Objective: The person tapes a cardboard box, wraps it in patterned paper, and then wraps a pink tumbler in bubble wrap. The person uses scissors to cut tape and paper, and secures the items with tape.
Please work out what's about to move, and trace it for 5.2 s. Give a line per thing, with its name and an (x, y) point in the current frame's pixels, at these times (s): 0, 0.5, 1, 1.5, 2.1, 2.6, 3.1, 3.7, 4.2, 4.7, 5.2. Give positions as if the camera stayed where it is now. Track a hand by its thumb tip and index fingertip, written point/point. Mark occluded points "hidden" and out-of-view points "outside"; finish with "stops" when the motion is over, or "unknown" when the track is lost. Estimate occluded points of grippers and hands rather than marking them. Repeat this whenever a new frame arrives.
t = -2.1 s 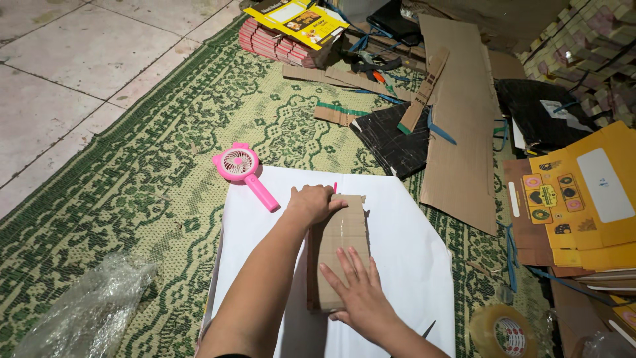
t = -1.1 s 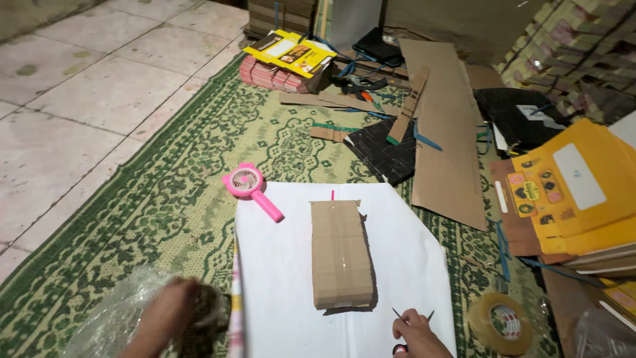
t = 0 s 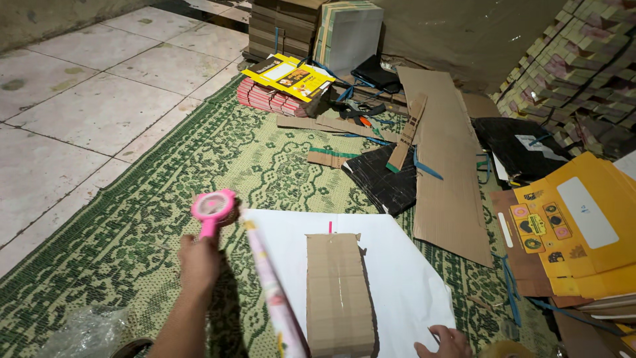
pink handheld fan: (212, 212) (173, 233) stops
pink patterned wrapping paper with white back: (383, 288) (390, 297) (398, 317) (401, 335) (391, 294) (401, 278) (383, 274) (383, 243) (386, 243) (391, 261) (342, 263)
folded brown cardboard wrap: (338, 294) (338, 294) (338, 294) (338, 294) (343, 287) (346, 290) (345, 286) (341, 273) (343, 276) (349, 281) hidden
left hand: (215, 256)/(215, 249) (295, 296)/(290, 271) (318, 321)/(295, 299) outside/(311, 328) (348, 296)/(313, 255) (346, 308)/(322, 255) (345, 302)/(302, 253) (342, 300)/(313, 254) (343, 300)/(313, 253) (347, 302)/(320, 253) (348, 297)/(330, 260)
right hand: (419, 346)/(431, 330) (421, 328)/(449, 314) (443, 324)/(448, 319) (413, 318)/(429, 286) (421, 236)/(402, 246) (437, 228)/(428, 210) (372, 236)/(372, 218) (409, 193)/(405, 190) (425, 197)/(430, 196) (439, 278)/(436, 268) (322, 291)/(322, 262)

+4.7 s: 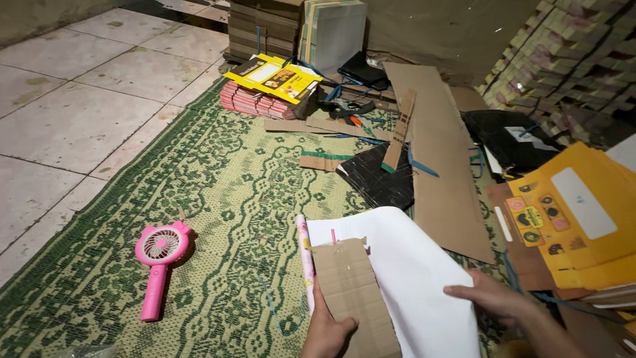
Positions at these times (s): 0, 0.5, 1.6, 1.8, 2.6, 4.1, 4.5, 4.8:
pink patterned wrapping paper with white back: (402, 283) (352, 280) (360, 261) (356, 270) (350, 308) (342, 304) (324, 301) (328, 301)
folded brown cardboard wrap: (354, 296) hidden hidden hidden (327, 269) hidden hidden hidden
left hand: (355, 322)/(322, 269) (354, 315)/(332, 276) (363, 195)/(355, 192) (322, 203)/(319, 198) outside/(325, 347) (300, 345)/(292, 335) (277, 327)/(262, 313) (278, 332)/(250, 302)
right hand: (447, 288)/(441, 275) (328, 314)/(326, 281) (353, 318)/(352, 296) (345, 336)/(345, 305) (328, 319)/(336, 280) (327, 302)/(320, 269) (320, 278)/(315, 239) (315, 270)/(330, 242)

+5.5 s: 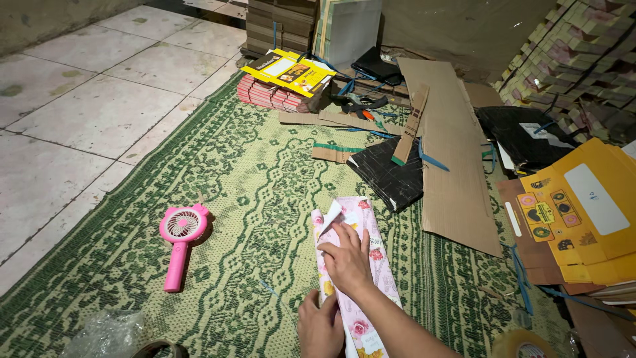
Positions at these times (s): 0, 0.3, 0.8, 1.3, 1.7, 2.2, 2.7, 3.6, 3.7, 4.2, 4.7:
pink patterned wrapping paper with white back: (355, 283) (346, 283) (341, 287) (339, 290) (351, 284) (349, 270) (356, 268) (363, 260) (366, 265) (374, 293) (378, 300)
left hand: (339, 314)/(334, 289) (320, 316)/(315, 286) (298, 316)/(297, 297) (313, 297)/(297, 274) (329, 294)/(330, 284) (351, 290)/(349, 284) (379, 325)/(377, 280) (387, 315)/(388, 291) (386, 315)/(389, 293) (396, 337)/(393, 299) (387, 341)/(345, 288)
right hand: (327, 255)/(320, 247) (326, 258)/(322, 250) (327, 258)/(323, 250) (326, 260)/(321, 250) (327, 256)/(326, 244) (339, 246)/(333, 239) (352, 241)/(359, 225) (356, 206)/(363, 197) (363, 199)/(369, 193) (411, 293)/(410, 289) (397, 312)/(400, 312)

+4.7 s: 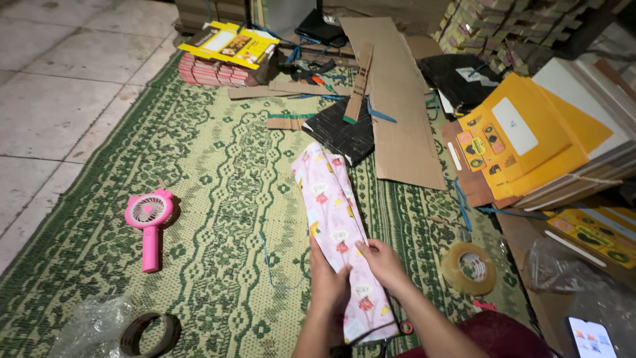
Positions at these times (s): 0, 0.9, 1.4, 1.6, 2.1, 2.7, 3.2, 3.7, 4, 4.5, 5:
pink patterned wrapping paper with white back: (340, 239) (322, 211) (311, 211) (309, 215) (312, 226) (319, 232) (326, 233) (323, 232) (322, 230) (333, 234) (334, 248)
left hand: (350, 268)/(308, 234) (294, 171)/(290, 168) (277, 168)/(275, 169) (272, 160)/(269, 162) (306, 224)/(279, 217) (342, 245)/(336, 220) (345, 245)/(324, 217) (346, 245)/(333, 218) (343, 247)/(329, 222) (355, 248)/(348, 221) (356, 257)/(350, 225)
right hand: (358, 246)/(362, 247) (341, 248)/(350, 220) (337, 242)/(335, 209) (336, 241)/(340, 206) (335, 235)/(339, 221) (345, 236)/(348, 221) (345, 243)/(350, 235) (338, 212)/(341, 206) (310, 206)/(310, 189) (348, 207)/(348, 208) (378, 275)/(384, 276)

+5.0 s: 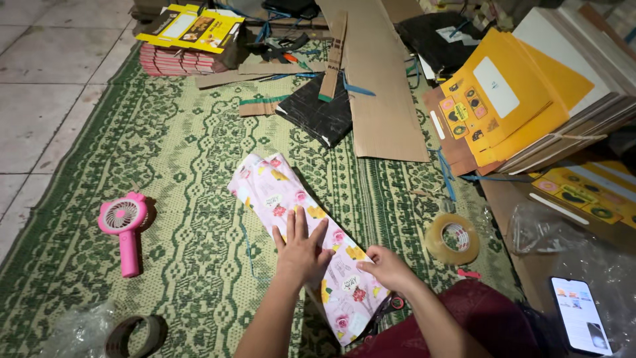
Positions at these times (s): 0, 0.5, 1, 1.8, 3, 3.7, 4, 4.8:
pink patterned wrapping paper with white back: (310, 244) (313, 246) (307, 232) (297, 219) (316, 246) (316, 245) (310, 242) (314, 248)
left hand: (331, 252)/(323, 219) (341, 273)/(336, 227) (338, 279)/(332, 231) (342, 273)/(336, 226) (346, 274)/(339, 225) (341, 270)/(340, 230) stops
right hand: (358, 265)/(364, 266) (357, 288)/(371, 286) (301, 199)/(302, 187) (242, 193)/(240, 170) (350, 269)/(350, 260) (397, 285)/(386, 266) (388, 310)/(376, 260) (366, 283)/(359, 262)

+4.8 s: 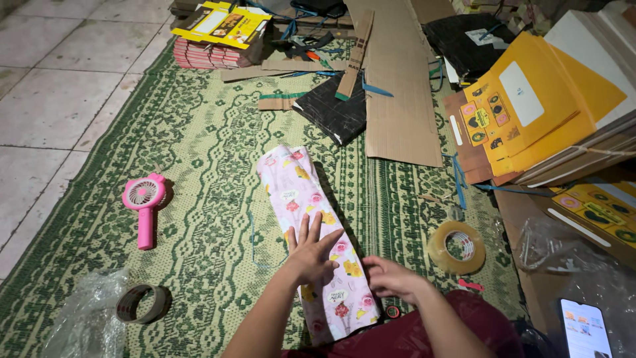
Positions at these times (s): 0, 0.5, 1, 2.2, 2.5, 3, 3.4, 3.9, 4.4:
pink patterned wrapping paper with white back: (316, 244) (315, 241) (313, 240) (314, 236) (314, 236) (314, 243) (302, 245) (297, 265) (355, 235)
left hand: (335, 268)/(340, 231) (338, 270)/(341, 233) (334, 266)/(332, 233) (336, 292)/(303, 247) (324, 297)/(304, 252) (314, 272)/(293, 239) (288, 254)/(276, 231) (305, 248)/(290, 238) (309, 239)/(312, 235)
right hand: (364, 284)/(361, 263) (353, 287)/(350, 282) (346, 286)/(347, 278) (347, 267)/(350, 252) (348, 266)/(351, 251) (358, 274)/(370, 258) (319, 280)/(323, 261) (352, 245)/(355, 239) (318, 272)/(336, 219)

